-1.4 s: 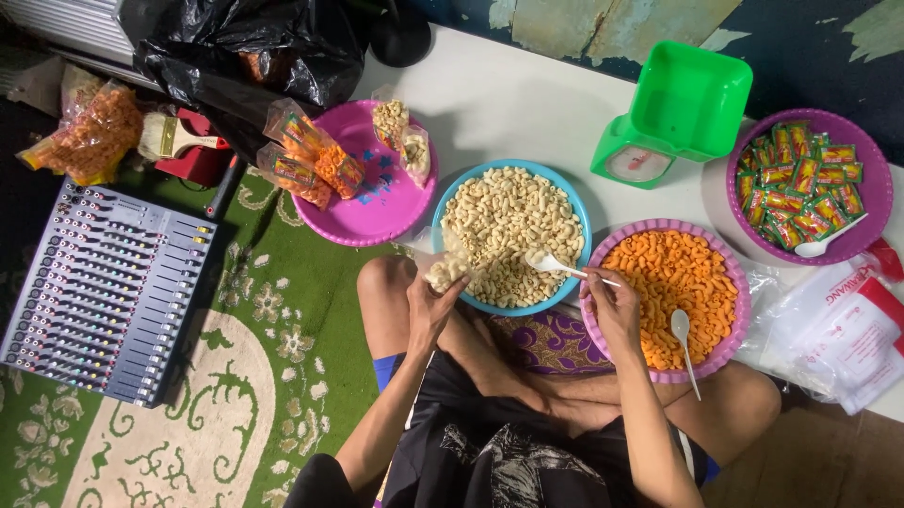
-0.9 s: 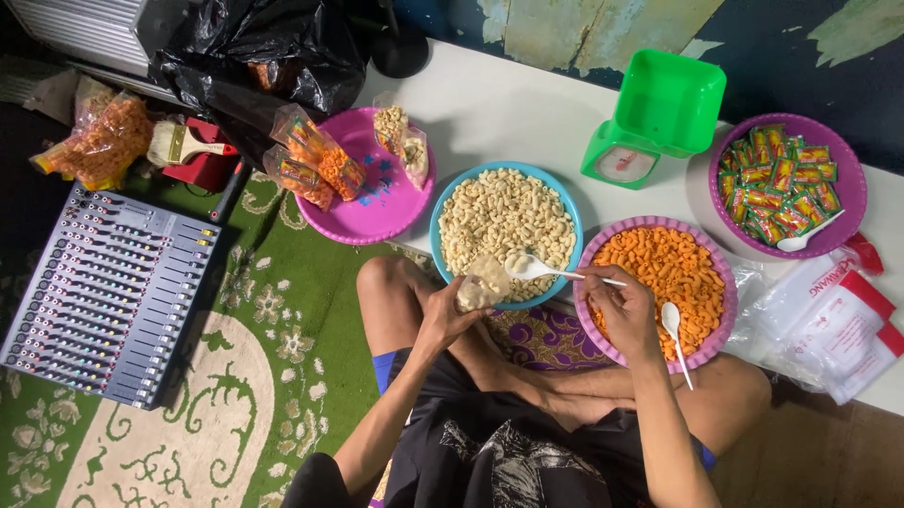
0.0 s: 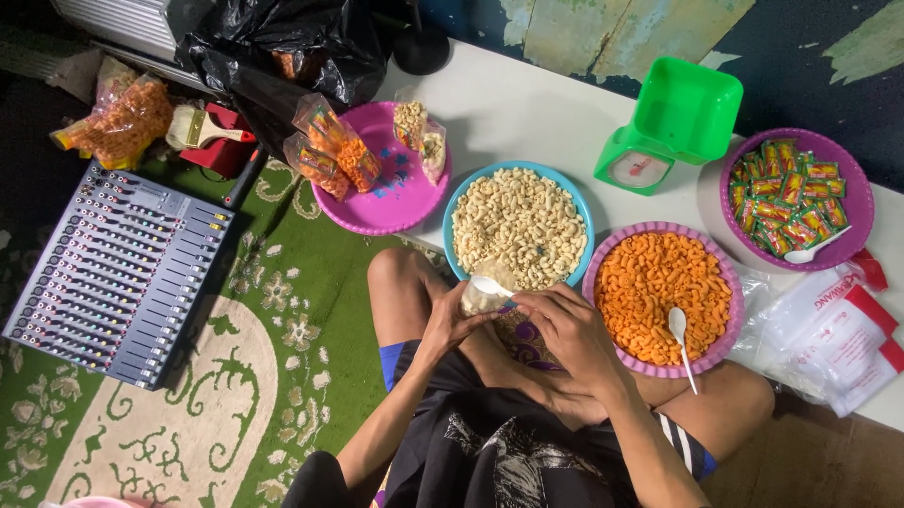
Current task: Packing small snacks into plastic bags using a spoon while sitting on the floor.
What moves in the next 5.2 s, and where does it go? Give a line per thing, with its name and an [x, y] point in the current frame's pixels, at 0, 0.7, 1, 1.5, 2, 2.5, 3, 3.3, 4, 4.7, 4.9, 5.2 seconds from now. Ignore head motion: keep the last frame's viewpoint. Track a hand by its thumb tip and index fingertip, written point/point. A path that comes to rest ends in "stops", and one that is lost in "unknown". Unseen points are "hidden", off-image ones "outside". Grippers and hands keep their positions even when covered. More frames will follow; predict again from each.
white plastic spoon: [504, 292] [540, 257] [518, 249] [502, 241] [514, 245] [538, 257] [510, 291] [504, 299] [496, 298] [534, 231] [535, 230] [526, 220]
small clear plastic bag of pale snacks: [484, 289] [425, 267] [409, 256] [408, 255] [425, 259] [460, 268] [480, 289] [481, 293] [477, 290] [447, 274] [418, 255] [410, 245]
left hand: [505, 316]/[486, 289] [451, 279]/[428, 267] [433, 276]/[402, 250] [438, 261]/[407, 242] [450, 271]/[427, 251] [461, 290]/[449, 257] [477, 312]/[473, 276] [485, 314]/[475, 281] [489, 312]/[472, 277] [471, 292]/[446, 264] [450, 265]/[419, 243] [437, 256]/[406, 233]
right hand: [522, 311]/[510, 303] [560, 265]/[552, 263] [530, 255]/[526, 253] [517, 246]/[509, 245] [536, 254]/[530, 248] [564, 264]/[555, 261] [532, 315]/[514, 308] [526, 320]/[511, 315] [512, 314]/[503, 310] [555, 245]/[548, 237] [547, 233]/[544, 233] [540, 225]/[534, 223]

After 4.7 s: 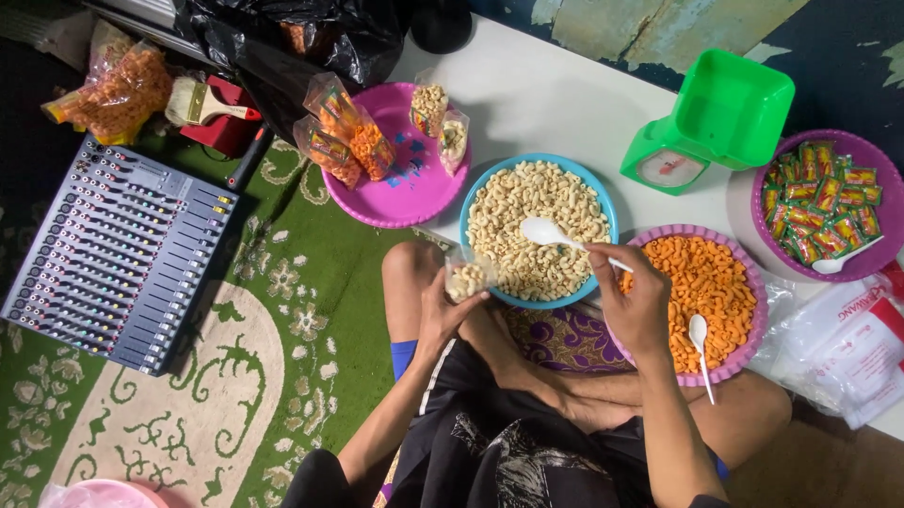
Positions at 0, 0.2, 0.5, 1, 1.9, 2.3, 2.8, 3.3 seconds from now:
white plastic spoon: [569, 243] [564, 236] [551, 222] [542, 220] [565, 231] [570, 270] [546, 316] [566, 319]
small clear plastic bag of pale snacks: [466, 277] [436, 255] [428, 243] [439, 237] [475, 250] [502, 278] [517, 295] [522, 300]
left hand: [492, 297]/[466, 266] [470, 267]/[437, 241] [456, 256]/[424, 230] [465, 251]/[437, 226] [487, 274]/[468, 246] [518, 305]/[499, 269] [541, 328]/[516, 295] [539, 330]/[522, 294]
right hand: [591, 260]/[584, 250] [577, 241]/[573, 240] [567, 228]/[560, 225] [557, 221]/[548, 221] [595, 235]/[586, 230] [602, 281]/[591, 274] [574, 339]/[558, 333] [591, 346]/[574, 335]

